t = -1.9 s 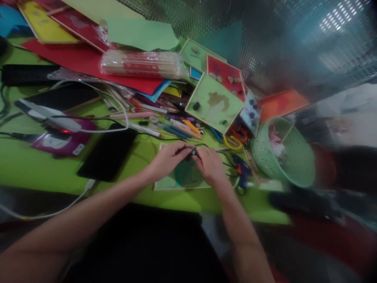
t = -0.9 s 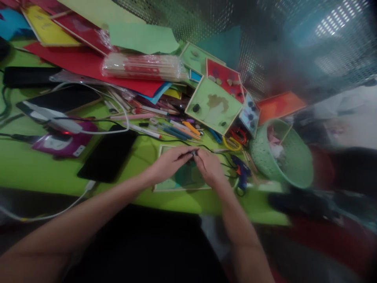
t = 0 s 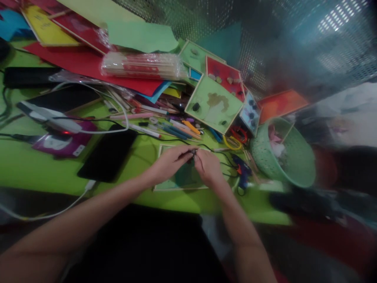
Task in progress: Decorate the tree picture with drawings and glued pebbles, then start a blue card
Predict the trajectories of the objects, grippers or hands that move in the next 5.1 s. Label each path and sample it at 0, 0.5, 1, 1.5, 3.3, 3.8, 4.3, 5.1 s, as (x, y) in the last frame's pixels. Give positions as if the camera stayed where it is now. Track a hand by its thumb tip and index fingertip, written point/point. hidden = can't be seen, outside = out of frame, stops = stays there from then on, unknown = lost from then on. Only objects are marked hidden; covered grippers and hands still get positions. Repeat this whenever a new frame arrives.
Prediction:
small dark pebble: (194, 153) (193, 153) (194, 154) (194, 153) (177, 151) (176, 148) (182, 147) (190, 146)
left hand: (192, 155)/(200, 150) (191, 156)/(200, 151) (192, 155)/(201, 150) (192, 155)/(201, 150) (182, 142)/(181, 145) (178, 145)/(177, 144) (191, 146)/(187, 154) (187, 149)/(188, 152)
right hand: (194, 156)/(193, 161) (194, 158)/(192, 162) (194, 157)/(193, 163) (197, 157)/(195, 164) (220, 146)/(217, 142) (203, 134)/(201, 130) (190, 147)/(195, 144) (191, 148)/(196, 157)

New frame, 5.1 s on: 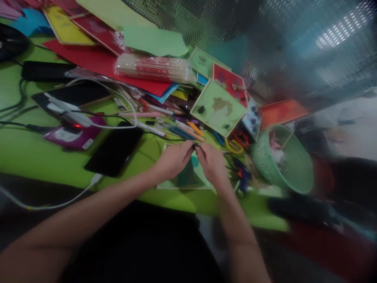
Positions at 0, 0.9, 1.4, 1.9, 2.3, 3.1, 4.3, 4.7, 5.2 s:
small dark pebble: (195, 146) (195, 149) (196, 149) (196, 148) (196, 149) (197, 147) (175, 143) stops
left hand: (192, 149)/(192, 152) (189, 154)/(190, 156) (188, 155)/(189, 157) (189, 154)/(190, 154) (193, 150)/(192, 155) (195, 148)/(193, 154) (179, 133)/(182, 137) stops
right hand: (196, 148)/(200, 157) (197, 149)/(199, 159) (197, 148)/(200, 159) (197, 149)/(200, 158) (199, 152)/(203, 160) (199, 150)/(198, 158) (252, 149)/(247, 153) (203, 125)/(200, 128) (199, 130)/(196, 127)

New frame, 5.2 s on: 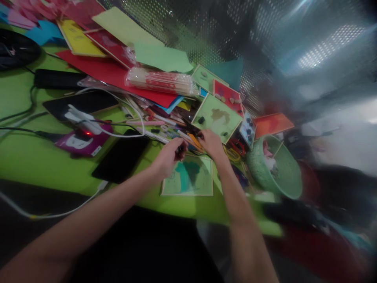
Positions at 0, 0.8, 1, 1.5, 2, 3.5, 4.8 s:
small dark pebble: (180, 149) hidden hidden hidden (193, 142) (176, 146) (193, 145)
left hand: (183, 141)/(186, 146) (180, 135)/(178, 139) (168, 128)/(167, 131) (163, 122)/(164, 130) (191, 143)/(191, 146) (177, 134)/(179, 140) (194, 147)/(189, 154)
right hand: (200, 139)/(197, 136) (199, 146)/(202, 145) (197, 143)/(200, 143) (171, 147)/(167, 144) (195, 140)/(191, 137) (197, 137)/(191, 132) (195, 147)/(194, 144)

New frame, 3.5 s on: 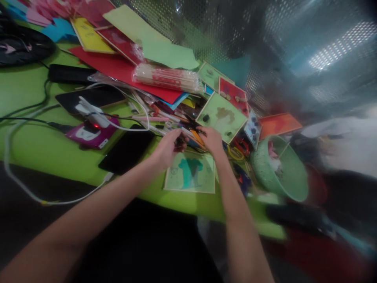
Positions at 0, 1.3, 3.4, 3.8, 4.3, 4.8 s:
small dark pebble: (180, 142) (197, 141) hidden (213, 162) (221, 175) (245, 199)
left hand: (182, 130)/(183, 136) (198, 144)/(192, 151) (182, 141)/(181, 143) (212, 163)/(208, 168) (225, 173)/(214, 182) (222, 243)/(220, 246)
right hand: (200, 134)/(195, 130) (199, 143)/(197, 140) unknown

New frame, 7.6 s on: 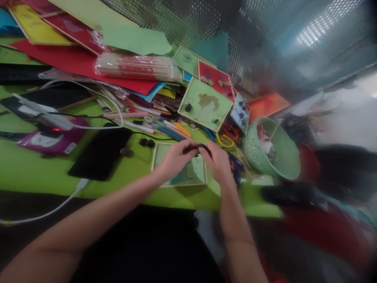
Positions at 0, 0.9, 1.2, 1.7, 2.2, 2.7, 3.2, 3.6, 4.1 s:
blue hot glue gun: (235, 167) (235, 167) (235, 167) (235, 167) (235, 167) (235, 167) (235, 167) (236, 166) (269, 173)
left hand: (200, 152)/(201, 149) (198, 156)/(201, 153) (198, 156)/(200, 153) (200, 156)/(201, 153) (200, 155)/(199, 153) (198, 148)/(193, 149) (197, 150)/(195, 150) (199, 151)/(199, 145) (198, 151)/(197, 144)
right hand: (200, 149)/(204, 156) (203, 154)/(206, 162) (201, 154)/(205, 161) (202, 153)/(205, 162) (200, 154)/(204, 161) (231, 164)/(225, 168) (248, 176)/(255, 171) (230, 169)/(238, 164) (253, 180)/(276, 181)

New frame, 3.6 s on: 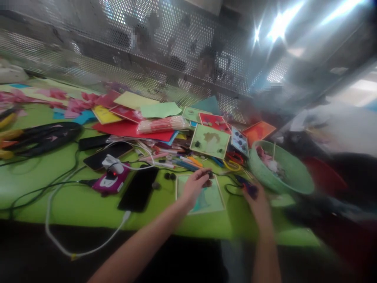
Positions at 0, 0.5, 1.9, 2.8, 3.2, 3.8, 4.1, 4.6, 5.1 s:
blue hot glue gun: (249, 187) (277, 187) (226, 172) stops
small dark pebble: (210, 175) (208, 173) (198, 167) stops
left hand: (213, 175)/(212, 171) (212, 175)/(210, 170) (202, 172)/(200, 166) stops
right hand: (244, 191)/(250, 186) (266, 196)/(288, 194) (224, 179)/(220, 182) (221, 180)/(219, 186) stops

